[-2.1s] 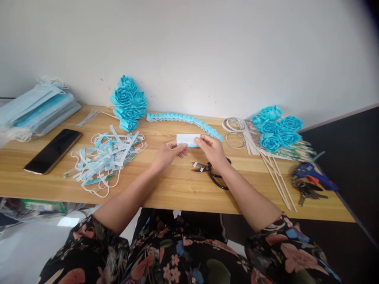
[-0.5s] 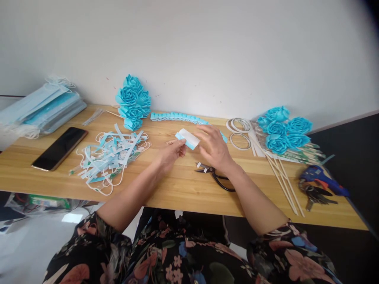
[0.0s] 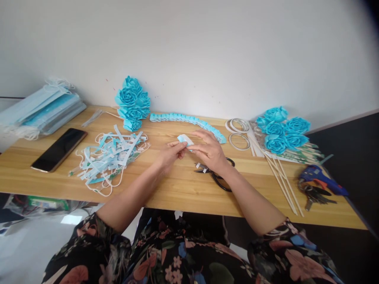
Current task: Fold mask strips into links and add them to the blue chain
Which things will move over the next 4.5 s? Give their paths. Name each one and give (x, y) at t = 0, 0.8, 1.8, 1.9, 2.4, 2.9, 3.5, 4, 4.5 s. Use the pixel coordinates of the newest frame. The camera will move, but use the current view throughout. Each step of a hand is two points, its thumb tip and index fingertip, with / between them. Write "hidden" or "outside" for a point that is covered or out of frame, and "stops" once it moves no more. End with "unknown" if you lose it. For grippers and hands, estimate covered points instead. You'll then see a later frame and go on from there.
small blue and white mask strip: (185, 140) (189, 142) (186, 139) (187, 139) (187, 138) (189, 139) (190, 140) (195, 148) (194, 151)
left hand: (189, 142)/(186, 150) (189, 141)/(189, 145) (187, 140)/(189, 142) (188, 140)/(190, 141) (189, 141)/(188, 145) (191, 144)/(188, 149) (190, 144)/(186, 150) (194, 148)/(189, 155) (194, 148)/(188, 157)
right hand: (192, 148)/(186, 150) (200, 141)/(194, 133) (193, 148)/(188, 149) (193, 147)/(191, 148) (194, 145)/(194, 141) (195, 143)/(194, 143) (193, 147)/(196, 149) (194, 145)/(194, 143) (196, 145)/(194, 143)

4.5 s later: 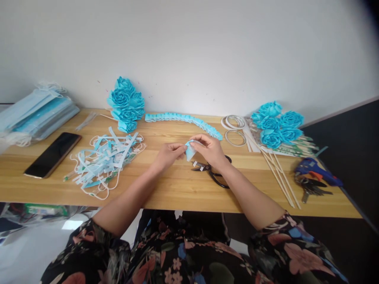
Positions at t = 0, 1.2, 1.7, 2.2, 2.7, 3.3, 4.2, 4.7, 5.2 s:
small blue and white mask strip: (190, 149) (187, 149) (187, 148) (189, 142) (188, 141) (187, 138) (188, 143) stops
left hand: (190, 146)/(185, 156) (186, 143)/(182, 152) (185, 143)/(182, 152) (187, 144)/(185, 150) (184, 141)/(183, 146) (184, 141)/(182, 147) (186, 142)/(184, 150) stops
right hand: (191, 143)/(190, 142) (190, 143)/(191, 148) (186, 148)/(192, 152) (190, 143)/(194, 148) (193, 139)/(192, 138) (189, 144)/(191, 146) (188, 143)/(191, 148) stops

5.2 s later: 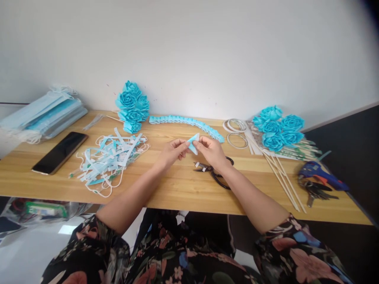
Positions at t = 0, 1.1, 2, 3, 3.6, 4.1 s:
right hand: (193, 142)/(197, 148) (197, 138)/(196, 140) (193, 143)/(194, 146) (193, 143)/(196, 147) (191, 144)/(195, 146) (193, 143)/(198, 139)

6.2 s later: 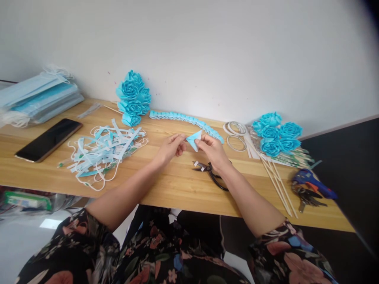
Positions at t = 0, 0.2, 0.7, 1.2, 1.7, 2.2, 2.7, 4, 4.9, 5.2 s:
left hand: (187, 134)/(185, 143) (189, 137)/(185, 144) (188, 137)/(184, 144) (187, 137)/(184, 145) (188, 138)/(185, 144) (194, 141)/(187, 147) (194, 142)/(187, 147) (192, 134)/(187, 146) (188, 138)/(186, 148) (190, 138)/(187, 148)

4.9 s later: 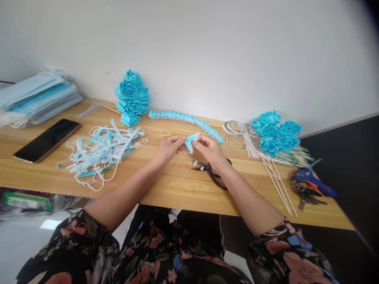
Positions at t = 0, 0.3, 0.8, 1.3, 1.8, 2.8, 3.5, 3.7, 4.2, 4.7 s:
left hand: (187, 138)/(185, 147) (189, 137)/(186, 147) (187, 137)/(182, 143) (188, 137)/(183, 143) (189, 138)/(184, 144) (191, 142)/(186, 145) (192, 147)/(188, 150) (192, 146)/(189, 149) (192, 144)/(187, 147) (193, 148)/(190, 152)
right hand: (192, 142)/(196, 147) (192, 143)/(196, 147) (197, 140)/(195, 130) (190, 144)/(188, 145) (190, 142)/(193, 144) (191, 142)/(193, 146) (192, 142)/(193, 142) (193, 141)/(192, 141) (196, 139)/(190, 137) (191, 143)/(193, 145)

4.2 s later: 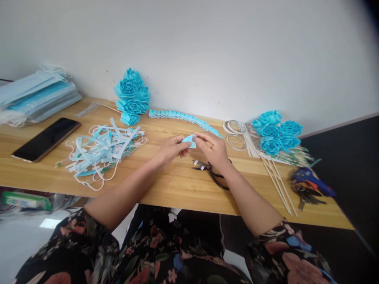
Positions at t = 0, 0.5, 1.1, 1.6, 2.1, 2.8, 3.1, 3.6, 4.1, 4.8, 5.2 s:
right hand: (197, 138)/(191, 136) (192, 142)/(194, 144) (194, 142)/(188, 141) (197, 141)/(186, 140) (199, 139)/(191, 133) (192, 141)/(195, 143) (193, 140)/(195, 143) (194, 140)/(197, 143) (195, 139)/(197, 142) (196, 138)/(196, 140) (195, 140)/(196, 144)

